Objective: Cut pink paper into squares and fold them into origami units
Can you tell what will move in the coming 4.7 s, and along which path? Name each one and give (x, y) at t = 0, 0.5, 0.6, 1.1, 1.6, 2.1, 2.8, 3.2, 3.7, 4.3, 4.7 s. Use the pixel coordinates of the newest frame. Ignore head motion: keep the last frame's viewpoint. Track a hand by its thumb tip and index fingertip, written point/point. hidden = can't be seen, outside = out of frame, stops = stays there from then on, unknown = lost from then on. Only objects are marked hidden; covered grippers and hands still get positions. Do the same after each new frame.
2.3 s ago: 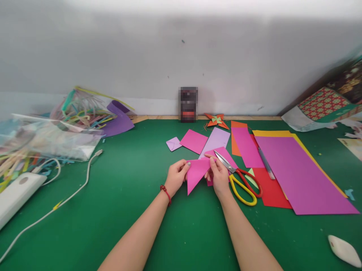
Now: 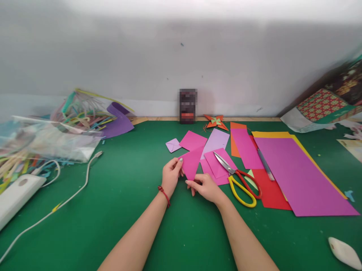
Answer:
pink folded paper triangle: (191, 162) (189, 160) (189, 160) (193, 171) (194, 172) (199, 186) (190, 163) (192, 167) (187, 163) (189, 165) (191, 165)
left hand: (183, 158)/(183, 169) (182, 158)/(182, 168) (182, 158)/(181, 168) (186, 162)/(183, 172) (191, 165)/(189, 171) (193, 167)/(193, 174) (184, 159)/(183, 161) (191, 163)/(193, 159) (185, 158)/(186, 154) (186, 160)/(189, 155) (189, 165)/(191, 158)
right hand: (186, 181)/(189, 191) (187, 178)/(194, 192) (186, 179)/(194, 192) (197, 166)/(201, 175) (195, 168)/(198, 174) (196, 178)/(196, 180) (198, 166)/(192, 160) (199, 165)/(194, 161) (195, 171)/(195, 156) (194, 174)/(192, 167) (195, 172)/(194, 171)

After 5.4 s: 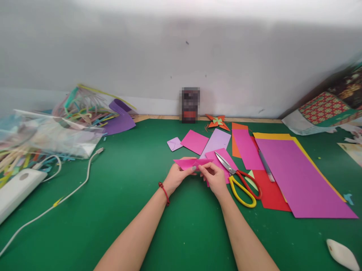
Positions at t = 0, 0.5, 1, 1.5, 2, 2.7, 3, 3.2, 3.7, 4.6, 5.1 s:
left hand: (197, 167)/(197, 159) (195, 164)/(196, 160) (195, 163)/(196, 161) (195, 164)/(196, 162) (194, 162)/(192, 161) (194, 164)/(194, 163) (195, 164)/(194, 164) (196, 164)/(195, 164) (196, 163)/(195, 166) (195, 161)/(195, 166) (197, 164)/(192, 179)
right hand: (199, 166)/(200, 170) (197, 167)/(199, 171) (197, 167)/(199, 172) (197, 167)/(199, 171) (207, 161)/(209, 155) (194, 168)/(195, 169) (194, 167)/(193, 170) (194, 167)/(193, 174) (197, 166)/(198, 171) stops

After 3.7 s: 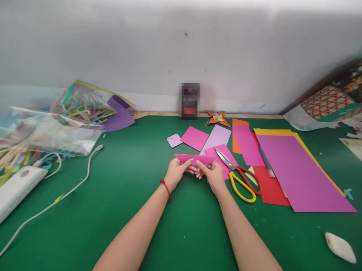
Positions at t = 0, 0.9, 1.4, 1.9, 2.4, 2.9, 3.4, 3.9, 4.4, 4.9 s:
pink folded paper triangle: (194, 160) (194, 159) (196, 159) (194, 159) (195, 160) (195, 163) (198, 160) (196, 155) (195, 155) (194, 152)
left hand: (196, 159)/(195, 162) (195, 157)/(195, 162) (197, 160)/(192, 175) (196, 159)/(192, 175) (197, 162)/(194, 170) (199, 163)/(193, 178) (199, 158)/(196, 175) (195, 153)/(197, 169) (189, 151)/(196, 169) (187, 149)/(197, 170)
right hand: (197, 162)/(198, 167) (197, 160)/(199, 166) (199, 161)/(200, 167) (196, 162)/(197, 164) (196, 162)/(200, 163) (196, 165)/(198, 165) (198, 163)/(200, 165) (196, 157)/(199, 168) (196, 155)/(198, 167) (199, 153)/(197, 165)

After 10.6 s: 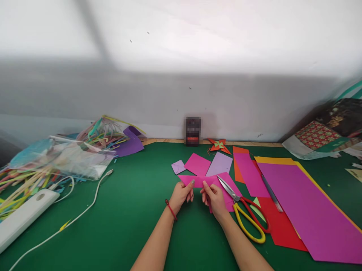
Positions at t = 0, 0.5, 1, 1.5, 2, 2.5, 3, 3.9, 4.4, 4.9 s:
pink folded paper triangle: (198, 181) (199, 180) (199, 183) (200, 185) (206, 192) (196, 183) (196, 181) (199, 184) (200, 186) (205, 186)
left hand: (195, 180)/(192, 199) (195, 178)/(192, 199) (201, 182)/(199, 195) (200, 182)/(199, 183) (198, 181)/(202, 191) (196, 178)/(193, 181) (203, 183)/(202, 192) (196, 180)/(198, 179) (201, 185)/(202, 182) (200, 184)/(203, 180)
right hand: (204, 182)/(201, 192) (205, 181)/(204, 193) (204, 181)/(204, 195) (200, 183)/(202, 195) (205, 183)/(208, 186) (198, 188)/(198, 183) (208, 179)/(208, 182) (201, 186)/(199, 194) (206, 182)/(203, 191) (211, 179)/(211, 189)

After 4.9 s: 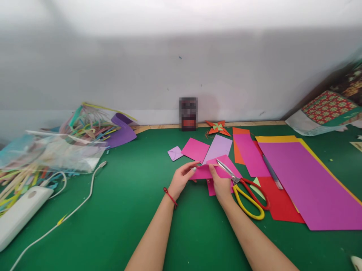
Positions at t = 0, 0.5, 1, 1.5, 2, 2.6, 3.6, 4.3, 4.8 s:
pink folded paper triangle: (203, 171) (198, 177) (196, 177) (189, 169) (192, 166) (193, 167) stops
small lilac folded paper square: (175, 153) (175, 153) (175, 153) (175, 153) (175, 145) stops
left hand: (197, 169)/(200, 165) (199, 168)/(192, 177) (194, 169)/(195, 171) (170, 158)/(175, 159) (179, 157)/(181, 149) (184, 170)/(191, 164) (188, 166)/(188, 171) (190, 168)/(193, 170) (190, 171)/(193, 173)
right hand: (208, 164)/(208, 174) (203, 167)/(203, 174) (204, 170)/(205, 175) (199, 168)/(200, 165) (203, 164)/(203, 160) (200, 166)/(202, 159) (195, 174)/(198, 162) (198, 168)/(202, 167) (198, 166)/(203, 167)

